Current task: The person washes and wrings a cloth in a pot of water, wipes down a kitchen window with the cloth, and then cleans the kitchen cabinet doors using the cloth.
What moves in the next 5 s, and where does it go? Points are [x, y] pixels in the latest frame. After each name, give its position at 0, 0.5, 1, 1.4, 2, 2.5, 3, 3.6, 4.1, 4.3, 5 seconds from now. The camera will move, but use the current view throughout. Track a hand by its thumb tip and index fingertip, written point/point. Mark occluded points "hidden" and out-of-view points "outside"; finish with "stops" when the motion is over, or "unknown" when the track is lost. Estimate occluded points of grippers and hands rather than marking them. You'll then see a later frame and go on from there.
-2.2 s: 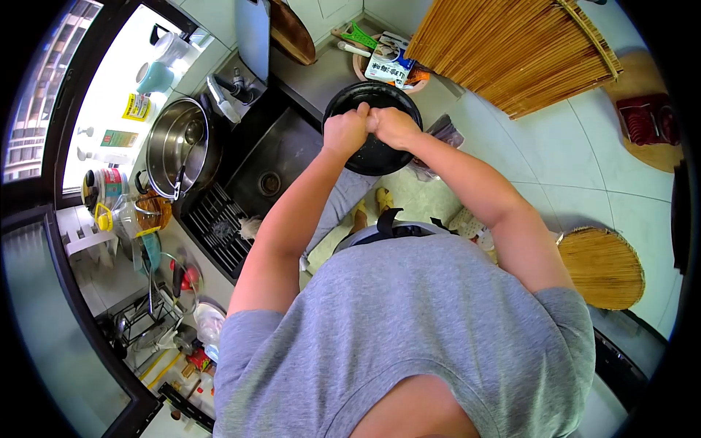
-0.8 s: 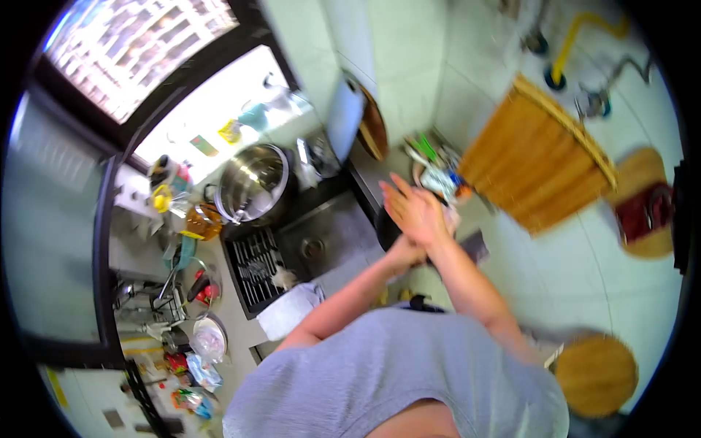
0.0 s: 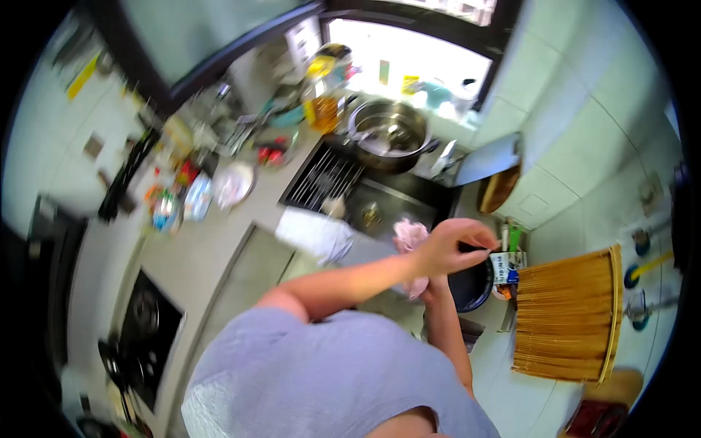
pink cloth: [411, 243] [375, 258] [218, 315] [148, 358] [189, 434] outside outside outside outside hidden outside
left hand: [486, 257]/[493, 246] [348, 278]/[358, 248] [206, 303]/[218, 304] [147, 364]/[144, 349] [147, 408]/[141, 390] outside outside outside outside unknown
right hand: [430, 244]/[415, 232] [395, 251]/[404, 224] [147, 307]/[142, 278] [158, 354]/[159, 358] outside outside outside outside outside outside unknown

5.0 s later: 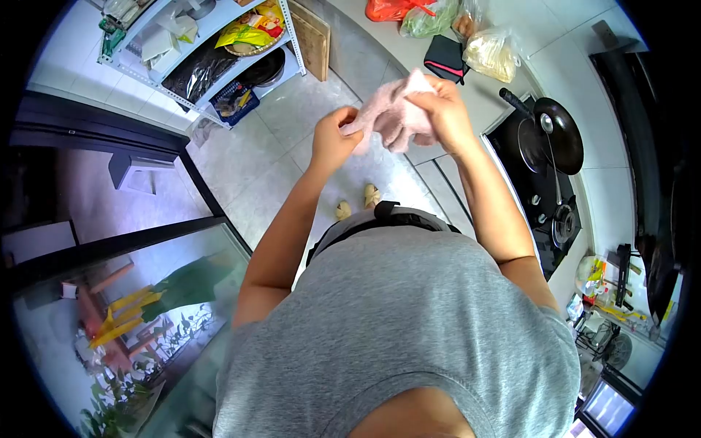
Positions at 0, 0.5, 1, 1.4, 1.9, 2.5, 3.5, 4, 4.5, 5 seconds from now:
pink cloth: [394, 112] [406, 94] [390, 135] [377, 138] [399, 119] [429, 89] [396, 48] [363, 87] [409, 173] [447, 112]
left hand: [359, 129]/[359, 119] [330, 71]/[341, 73] [334, 116]/[343, 115] [332, 121]/[315, 108] [342, 115]/[343, 104] [450, 101]/[447, 96] [386, 35]/[400, 54] [413, 111]/[418, 135] [403, 43]/[416, 37] [402, 45]/[415, 39]
right hand: [404, 98]/[397, 98] [491, 71]/[473, 71] [441, 112]/[424, 111] [428, 134]/[437, 120] [448, 130]/[442, 118] [444, 85]/[428, 88] [393, 69]/[389, 64] [379, 118]/[378, 98] [410, 177]/[409, 173] [439, 100]/[450, 121]

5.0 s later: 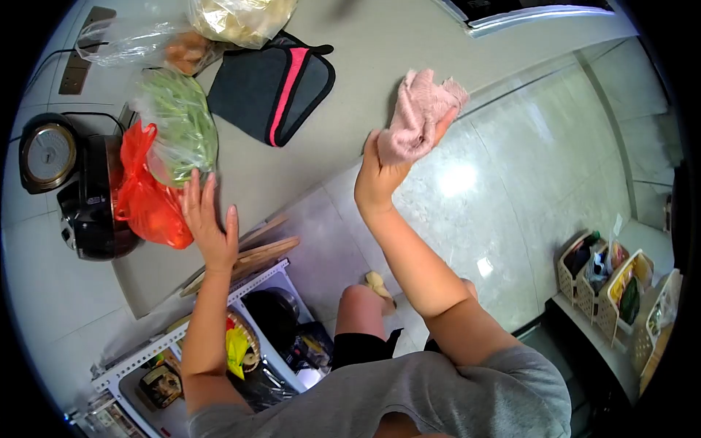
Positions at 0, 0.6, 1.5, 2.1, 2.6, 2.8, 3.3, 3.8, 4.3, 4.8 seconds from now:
pink cloth: [419, 113] [506, 125] [374, 157] [441, 138] [422, 134] [384, 155] [467, 115] [376, 171] [319, 193] [404, 154]
left hand: [229, 206]/[209, 177] [227, 215]/[217, 198] [228, 217]/[224, 201] [232, 216]/[228, 198] [230, 214]/[229, 197] [229, 217]/[229, 198] [231, 216]/[229, 195] [219, 216]/[215, 191] [224, 215]/[224, 199] [218, 228]/[211, 219]
right hand: [379, 127]/[449, 114] [475, 114]/[484, 100] [354, 170]/[381, 162] [428, 138]/[447, 134] [404, 145]/[429, 133] [379, 149]/[394, 149] [454, 124]/[475, 116] [384, 170]/[383, 166] [311, 188]/[303, 194] [428, 152]/[405, 145]

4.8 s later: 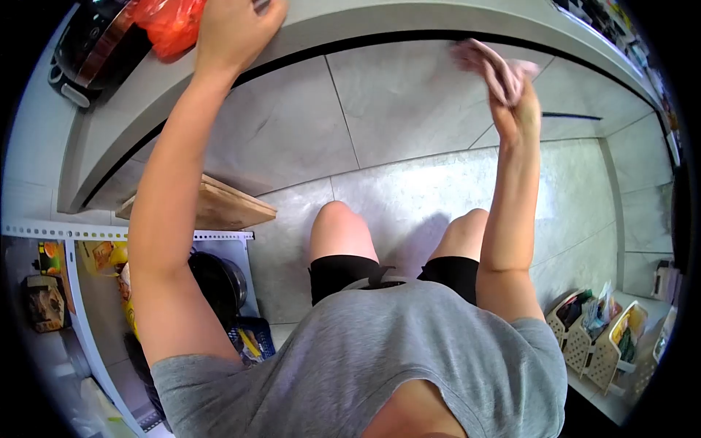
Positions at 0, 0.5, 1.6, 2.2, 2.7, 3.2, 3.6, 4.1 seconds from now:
pink cloth: [495, 69] [276, 80] [318, 159] [455, 48] [559, 61] [610, 85] [549, 75] [551, 110]
left hand: outside outside [277, 1]/outside outside [554, 48]/[587, 34] [557, 47]/[572, 31] [558, 47]/[569, 29] [562, 50]/[571, 32]
right hand: [521, 72]/[499, 59] [260, 111]/[257, 98] [327, 170]/[307, 168] [447, 69]/[450, 43] [548, 68]/[562, 57] [611, 81]/[620, 79] [538, 81]/[559, 73] [541, 108]/[556, 115]

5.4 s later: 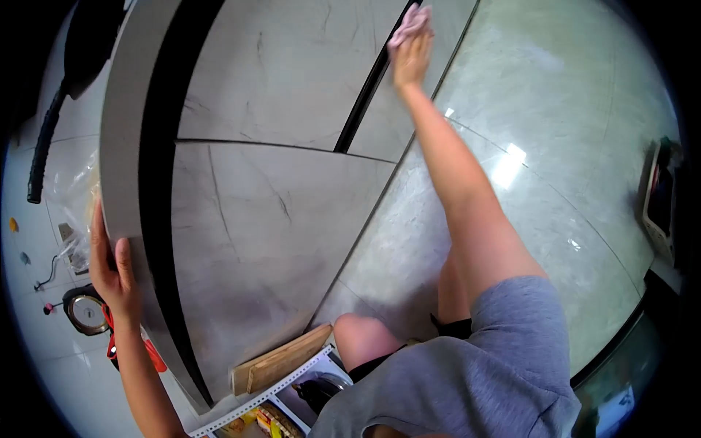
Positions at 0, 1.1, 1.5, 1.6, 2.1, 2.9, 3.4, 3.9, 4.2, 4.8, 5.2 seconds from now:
pink cloth: [410, 28] [278, 110] [186, 232] [190, 146] [177, 214] [197, 301] [209, 347] [199, 324] [185, 298] [196, 348] [164, 206]
left hand: [117, 239]/[99, 204] [113, 241]/[97, 207] [113, 247]/[94, 215] [112, 261]/[102, 249] [149, 377]/[139, 375] [150, 366]/[142, 362] [153, 364]/[143, 363] [154, 365]/[143, 363] [153, 364]/[143, 361] stops
right hand: [401, 40]/[421, 25] [265, 145]/[283, 101] [207, 247]/[178, 246] [201, 157]/[171, 141] [188, 222]/[171, 210] [211, 298]/[189, 306] [224, 359]/[217, 362] [208, 315]/[190, 333] [194, 302]/[178, 296] [206, 342]/[192, 352] [170, 216]/[155, 200]

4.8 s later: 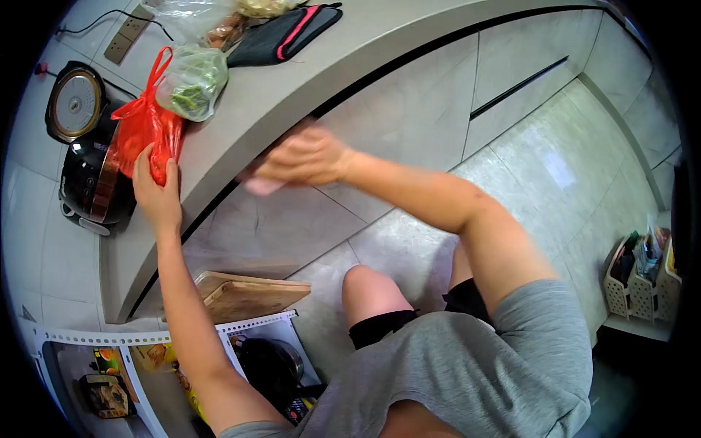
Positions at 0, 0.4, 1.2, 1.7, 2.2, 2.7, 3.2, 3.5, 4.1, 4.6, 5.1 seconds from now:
pink cloth: [269, 171] [463, 40] [441, 49] [500, 29] [329, 121] [493, 73] [403, 106] [463, 93] [392, 202] [520, 61] [454, 49]
right hand: [285, 175]/[266, 169] [450, 46]/[459, 33] [426, 61]/[439, 44] [482, 24]/[504, 14] [309, 147]/[311, 121] [477, 76]/[499, 68] [376, 121]/[397, 96] [441, 106]/[464, 88] [405, 191]/[395, 189] [514, 58]/[524, 59] [434, 66]/[439, 46]

